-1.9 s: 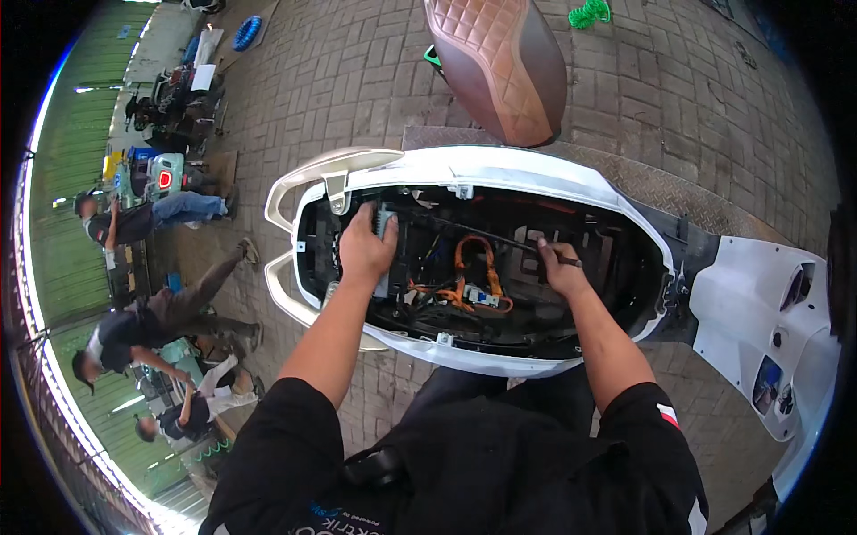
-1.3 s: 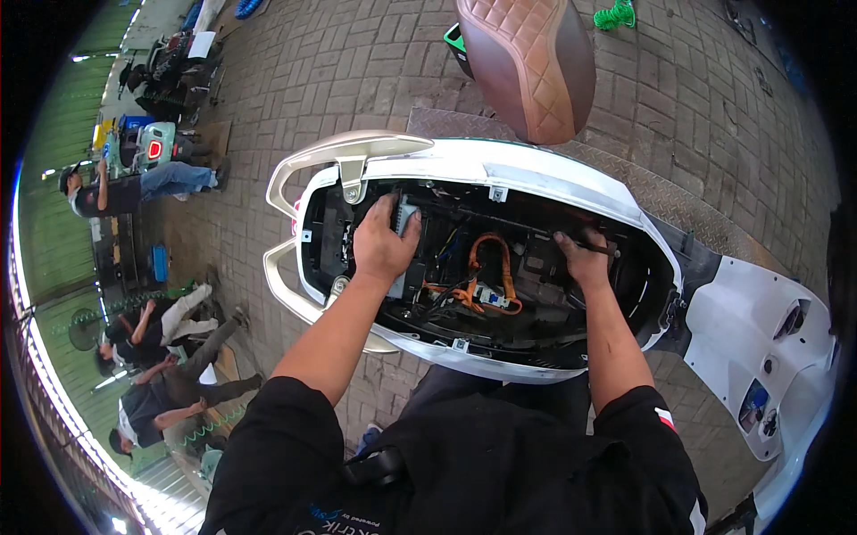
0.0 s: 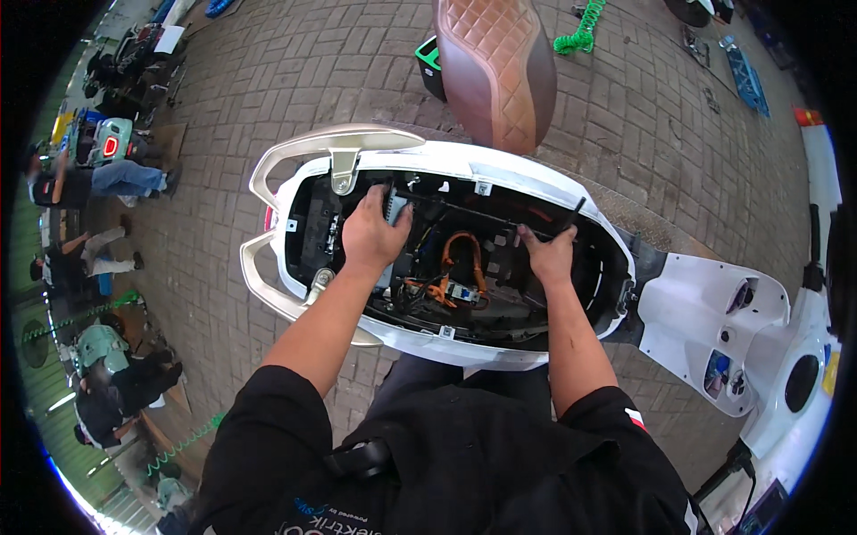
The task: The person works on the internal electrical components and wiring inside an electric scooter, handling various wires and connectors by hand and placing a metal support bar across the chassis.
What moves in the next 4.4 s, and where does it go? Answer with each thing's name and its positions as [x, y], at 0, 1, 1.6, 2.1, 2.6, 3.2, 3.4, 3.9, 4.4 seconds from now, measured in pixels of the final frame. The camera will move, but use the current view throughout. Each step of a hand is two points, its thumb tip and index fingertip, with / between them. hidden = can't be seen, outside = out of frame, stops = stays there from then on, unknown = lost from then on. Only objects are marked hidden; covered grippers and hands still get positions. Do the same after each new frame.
black T-handle socket wrench: [489, 218] [650, 363] [623, 314] [615, 300] [632, 290] stops
left hand: [408, 207]/[385, 188] [392, 201]/[360, 180] [371, 203]/[332, 177] [360, 205]/[315, 187] [379, 200]/[344, 184] [401, 251]/[370, 225] [396, 308]/[379, 295] [395, 302]/[387, 297] [388, 305]/[380, 299]
right hand: [519, 227]/[567, 224] [655, 386]/[647, 386] [625, 346]/[620, 346] [621, 325]/[609, 325] [639, 321]/[640, 323] [429, 292]/[426, 282] [403, 284]/[401, 281] [397, 295]/[391, 282] [394, 294]/[389, 285]

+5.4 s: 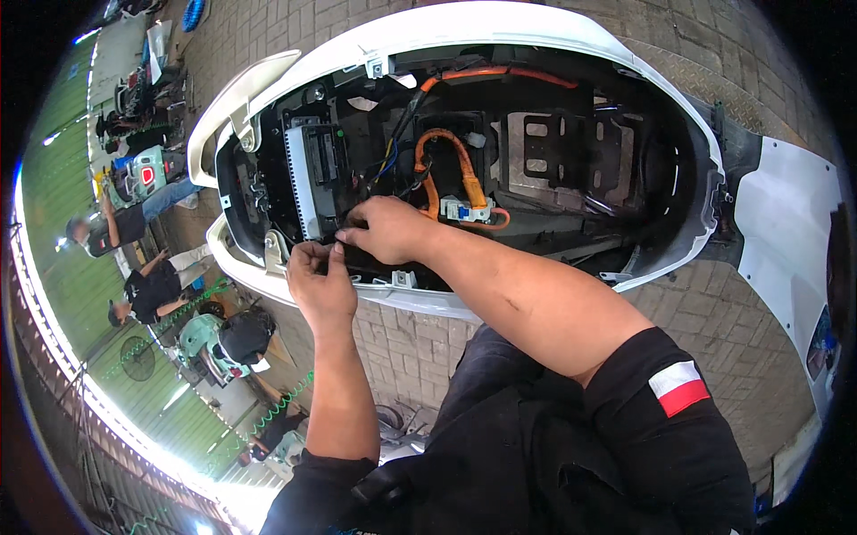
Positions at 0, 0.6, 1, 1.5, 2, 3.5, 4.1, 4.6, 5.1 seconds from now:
small silver bolt: hidden hidden hidden hidden hidden hidden [364, 225] [357, 220] [345, 220]
left hand: [335, 249]/[322, 251] [329, 242]/[321, 249] [324, 244]/[316, 249] [313, 242]/[300, 242] [302, 227]/[289, 231] [333, 243]/[315, 247] [351, 243]/[333, 244] stops
right hand: [342, 237]/[355, 231] [342, 243]/[352, 236] [345, 248]/[353, 244] [333, 248]/[344, 241] [660, 235]/[670, 225] [736, 221]/[739, 218] [370, 229]/[375, 217] [364, 227]/[369, 214] [359, 226]/[362, 210]

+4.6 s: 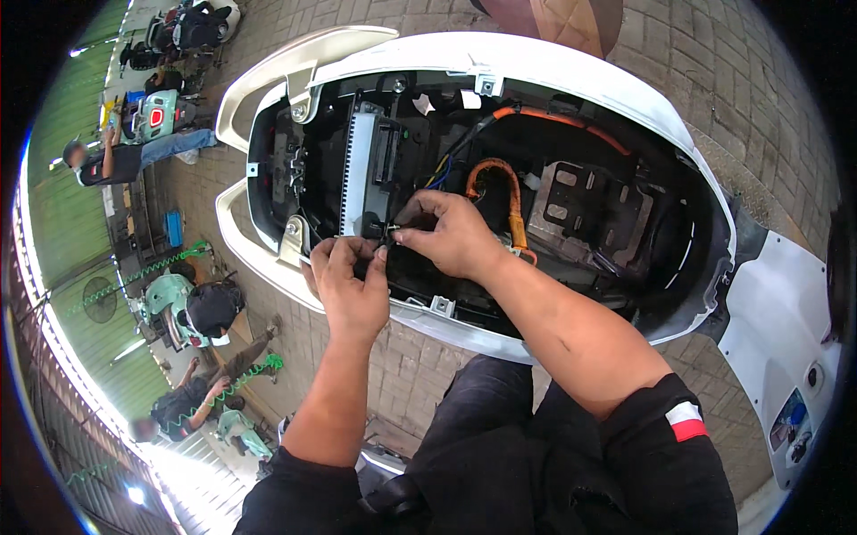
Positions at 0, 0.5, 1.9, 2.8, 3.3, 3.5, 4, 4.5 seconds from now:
small silver bolt: [392, 229] [382, 227] [373, 229] stops

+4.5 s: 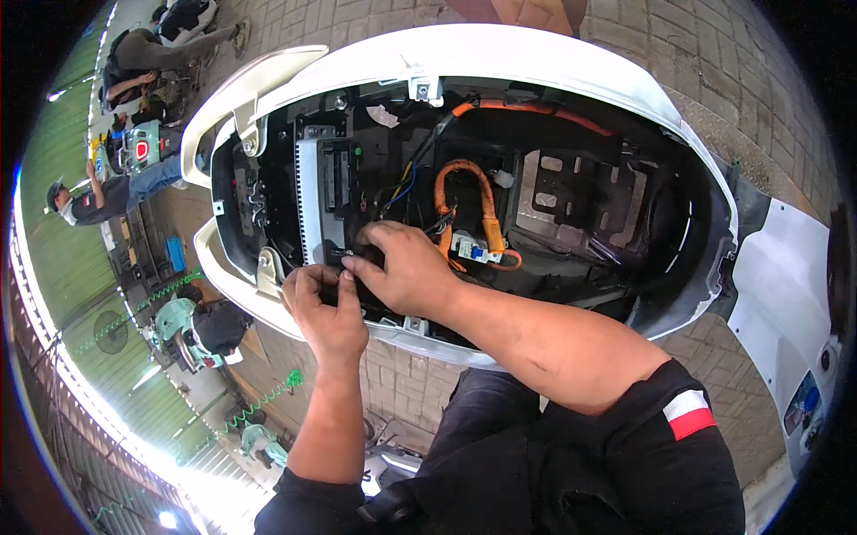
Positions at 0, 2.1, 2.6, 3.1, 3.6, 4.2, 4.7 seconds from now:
black T-handle socket wrench: hidden [712, 234] [708, 230] [721, 266] [741, 300] [499, 259] [497, 255]
left hand: [346, 276]/[334, 282] [281, 250]/[270, 248] [273, 257]/[255, 249] [330, 256]/[312, 256] [349, 265]/[329, 264] [521, 290]/[513, 264] [515, 274]/[506, 249]
right hand: [353, 257]/[368, 252] [698, 284]/[707, 278] [695, 280]/[706, 272] [710, 304]/[718, 298] [733, 341]/[738, 324] [583, 287]/[587, 282] [577, 278]/[585, 271]

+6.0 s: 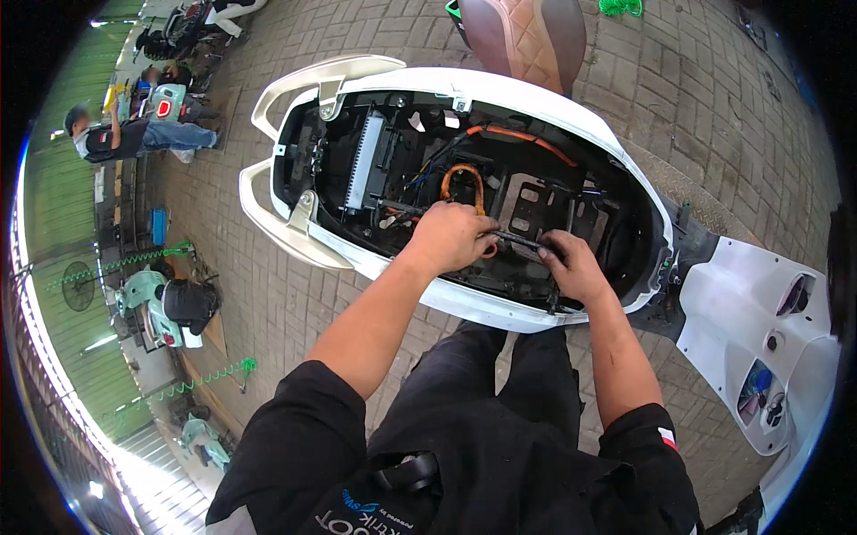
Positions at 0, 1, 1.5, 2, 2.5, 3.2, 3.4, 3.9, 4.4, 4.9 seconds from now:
left hand: [493, 242]/[490, 227] [488, 234]/[482, 218] [485, 235]/[479, 223] [482, 235]/[477, 221] [481, 231]/[475, 217] [483, 235]/[472, 220] [483, 227]/[472, 214] [488, 231]/[468, 221] stops
right hand: [543, 251]/[547, 245] [574, 226]/[574, 208] [573, 239]/[572, 242] [570, 249]/[570, 253] [566, 241]/[572, 235] [570, 239]/[569, 247] [580, 246]/[584, 226] [567, 225]/[562, 228] [576, 229]/[566, 235] [576, 234]/[570, 236]

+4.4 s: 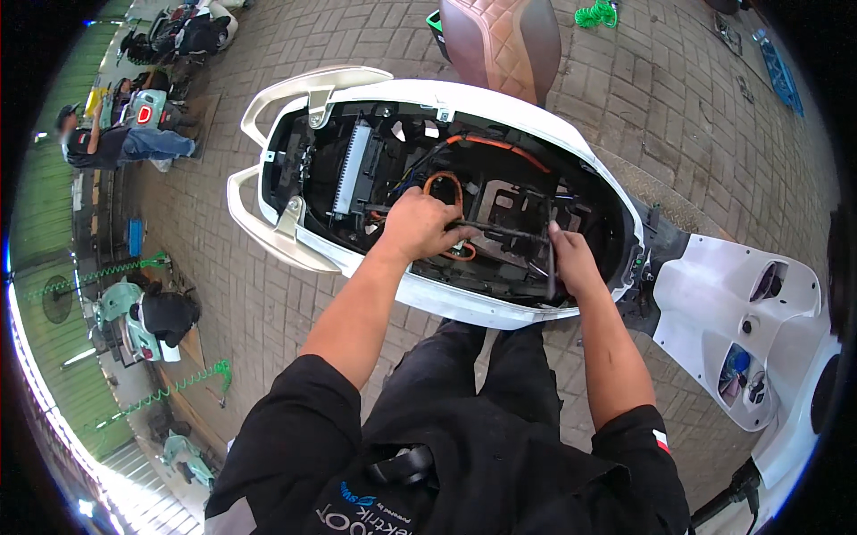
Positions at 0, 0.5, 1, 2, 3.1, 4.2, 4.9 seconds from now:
black T-handle socket wrench: [469, 225] [466, 224] [467, 222] [465, 223] [466, 229] [505, 252] [580, 338]
left hand: [469, 233]/[448, 223] [470, 235]/[448, 223] [470, 234]/[451, 221] [468, 232]/[450, 220] [468, 240]/[447, 227] [493, 259]/[483, 243] [515, 316]/[544, 281]
right hand: [548, 231]/[539, 237] [548, 236]/[542, 238] [553, 232]/[548, 240] [552, 236]/[552, 230] [548, 256]/[555, 257] [559, 256]/[555, 258] [607, 369]/[603, 367]

